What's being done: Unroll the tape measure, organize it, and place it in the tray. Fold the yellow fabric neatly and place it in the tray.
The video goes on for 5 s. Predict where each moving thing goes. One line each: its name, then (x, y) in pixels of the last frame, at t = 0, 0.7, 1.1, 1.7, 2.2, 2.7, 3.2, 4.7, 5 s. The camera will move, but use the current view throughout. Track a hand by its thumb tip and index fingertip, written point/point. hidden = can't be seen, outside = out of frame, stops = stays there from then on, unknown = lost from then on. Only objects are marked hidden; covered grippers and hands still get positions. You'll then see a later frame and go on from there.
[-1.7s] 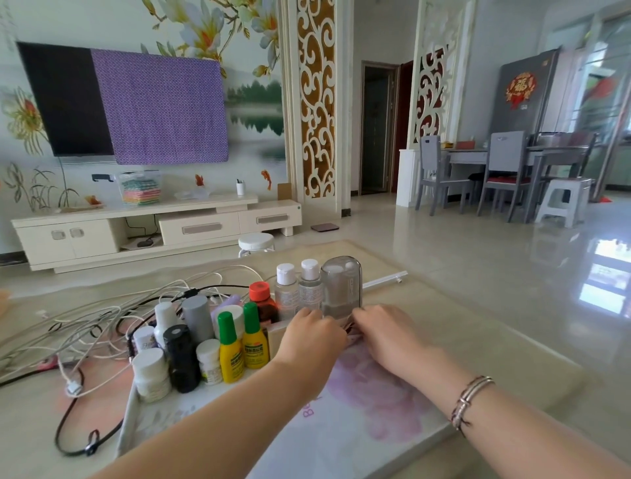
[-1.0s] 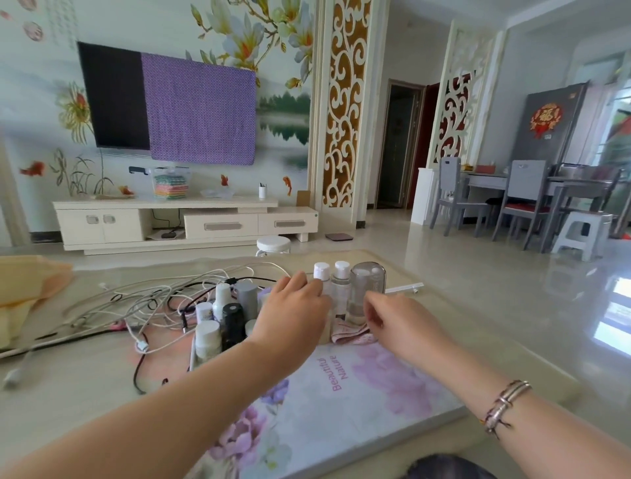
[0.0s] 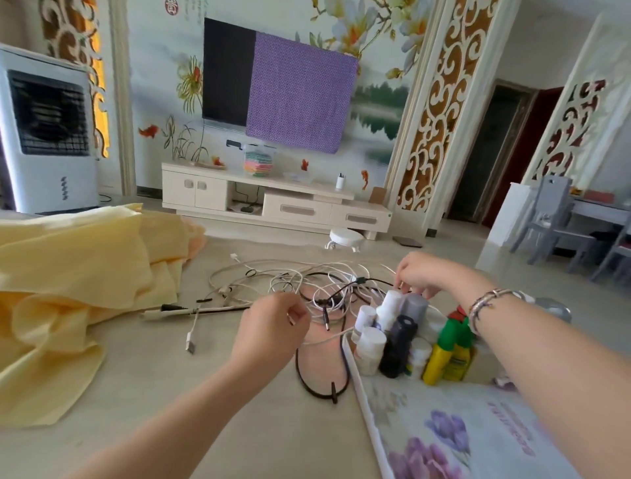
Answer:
small purple-handled tool: hidden (374, 283) (423, 241) (556, 354) (550, 362) (565, 379) stops
yellow fabric piece: (54, 331) (54, 331) (54, 331) (54, 331) (54, 331) (54, 331) (54, 331) (212, 282) (183, 372)
left hand: (304, 315)/(306, 321) (322, 318)/(334, 317) (340, 273)/(344, 262) (543, 381)/(539, 388) (514, 385)/(527, 390) (335, 367)/(346, 377) outside/(0, 284) (136, 180)/(140, 203) (44, 325)/(40, 310)
right hand: (405, 277)/(398, 288) (378, 289)/(390, 281) (419, 246)/(418, 234) (550, 355)/(544, 340) (546, 357)/(537, 339) (369, 341)/(360, 335) (124, 343)/(110, 337) (337, 205)/(324, 228) (313, 329)/(322, 313)

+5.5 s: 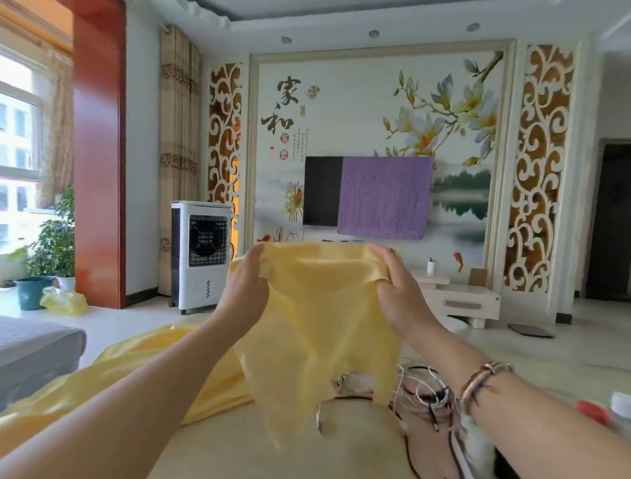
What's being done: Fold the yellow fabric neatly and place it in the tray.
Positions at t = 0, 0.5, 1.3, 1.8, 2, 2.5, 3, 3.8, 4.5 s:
yellow fabric piece: (315, 316) (318, 354) outside outside outside outside outside outside outside
left hand: (254, 280)/(264, 244) (197, 355)/(239, 321) (194, 471)/outside (191, 469)/(186, 466) (182, 469)/(178, 454) (188, 455)/(181, 448) (199, 417)/(192, 425) outside outside
right hand: (380, 279)/(366, 245) (439, 373)/(399, 341) outside (405, 456)/(409, 465) (386, 444)/(394, 454) (383, 448)/(386, 437) (389, 417)/(391, 404) outside outside

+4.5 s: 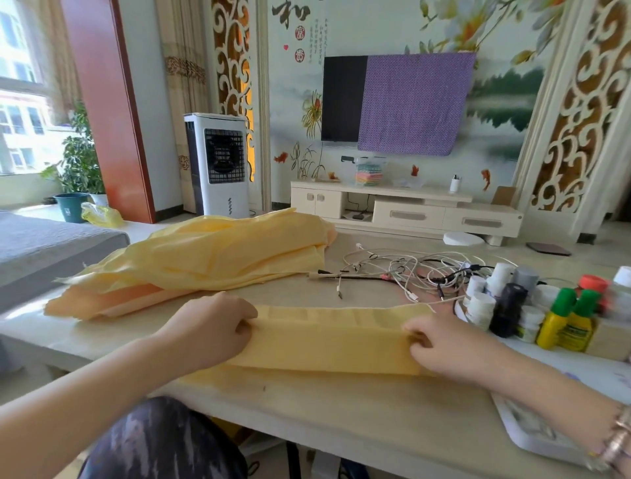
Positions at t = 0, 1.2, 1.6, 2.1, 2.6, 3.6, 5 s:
yellow fabric piece: (330, 341) (289, 324) (292, 323) (282, 323) (271, 323) (279, 328) (302, 325)
left hand: (245, 319)/(245, 333) (345, 313)/(342, 293) (352, 333)/(345, 303) (359, 337)/(343, 302) (367, 350)/(348, 307) (279, 317)/(277, 294) (305, 280)/(306, 285)
right hand: (414, 343)/(425, 347) (398, 295)/(400, 290) (401, 311)/(407, 303) (391, 301)/(401, 298) (349, 273)/(348, 269) (303, 317)/(297, 305) (323, 301)/(310, 301)

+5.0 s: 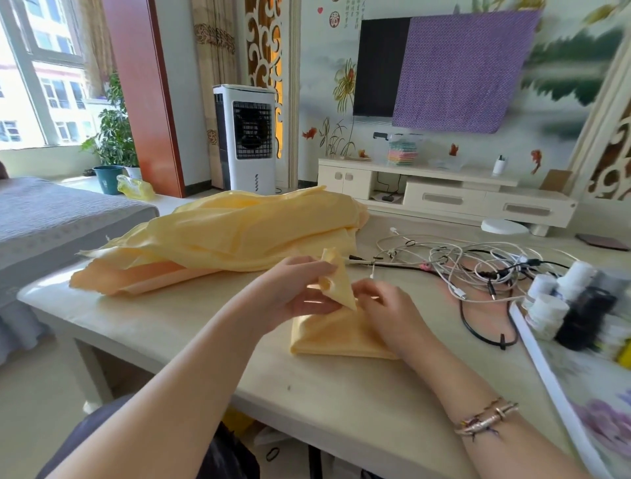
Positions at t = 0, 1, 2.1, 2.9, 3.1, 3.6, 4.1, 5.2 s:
yellow fabric piece: (337, 324) (371, 334) outside outside outside hidden hidden hidden
yellow fabric piece: (232, 232) (232, 232) (232, 232) (232, 232) (232, 232) (232, 232) (232, 228) (337, 232)
left hand: (339, 268)/(339, 273) (374, 314)/(375, 296) outside outside outside (287, 252)/(300, 248) (228, 241)/(242, 234) (341, 176)/(340, 174)
right hand: (358, 292)/(342, 291) (373, 303)/(391, 320) outside outside outside (378, 270)/(368, 252) (278, 261)/(277, 254) (396, 177)/(408, 185)

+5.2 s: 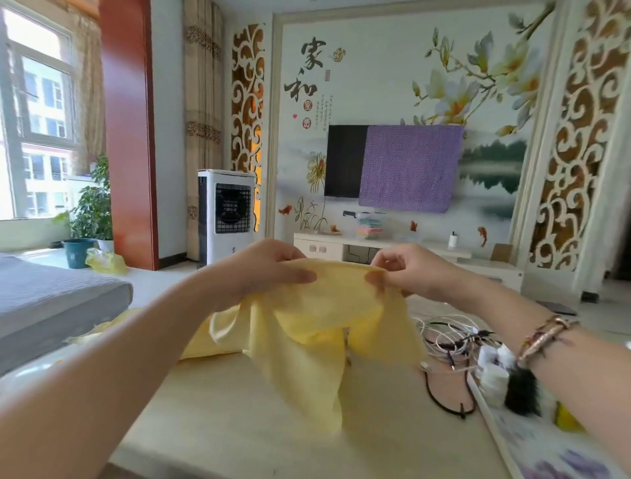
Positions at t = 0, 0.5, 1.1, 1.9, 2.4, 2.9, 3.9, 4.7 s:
yellow fabric piece: (315, 321) (332, 372) (346, 251) (313, 354) (329, 217) (302, 341) (312, 407) (293, 381)
left hand: (318, 277)/(317, 274) (271, 318)/(250, 324) (247, 225)/(277, 196) (247, 334)/(256, 347) (249, 225)/(265, 187) (207, 358)/(234, 364) (223, 385)/(218, 386) (210, 335)/(205, 343)
right hand: (358, 276)/(367, 281) (415, 324)/(411, 337) (429, 227)/(407, 206) (394, 348)/(370, 362) (403, 231)/(388, 201) (406, 359)/(379, 344) (404, 363)/(418, 371) (376, 328)/(381, 327)

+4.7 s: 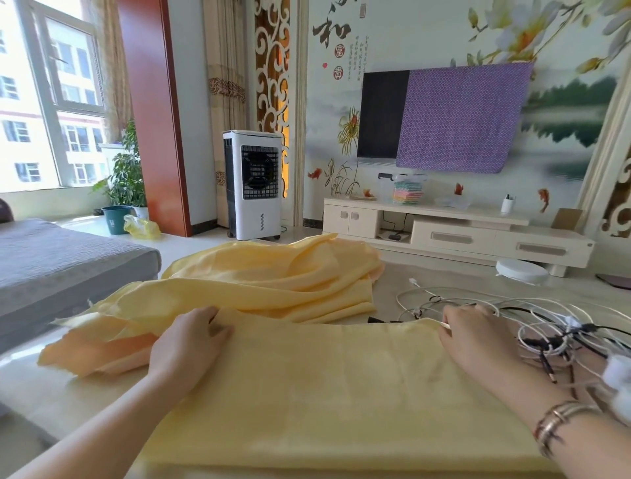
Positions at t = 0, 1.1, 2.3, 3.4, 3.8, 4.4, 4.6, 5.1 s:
yellow fabric piece: (330, 390) (356, 391) (351, 408) (303, 407) (312, 416) (286, 411) (278, 405) (275, 402)
left hand: (225, 319)/(218, 328) (238, 425)/(276, 410) (251, 360)/(263, 334) (434, 453)/(410, 391) (313, 330)/(320, 371) (266, 372)/(270, 361) (215, 366)/(222, 352) (228, 357)/(217, 340)
right hand: (438, 316)/(444, 314) (499, 438)/(443, 402) (461, 383)/(466, 365) (408, 345)/(414, 351) (348, 353)/(343, 376) (306, 406)/(297, 381) (301, 406)/(294, 370) (290, 416)/(292, 371)

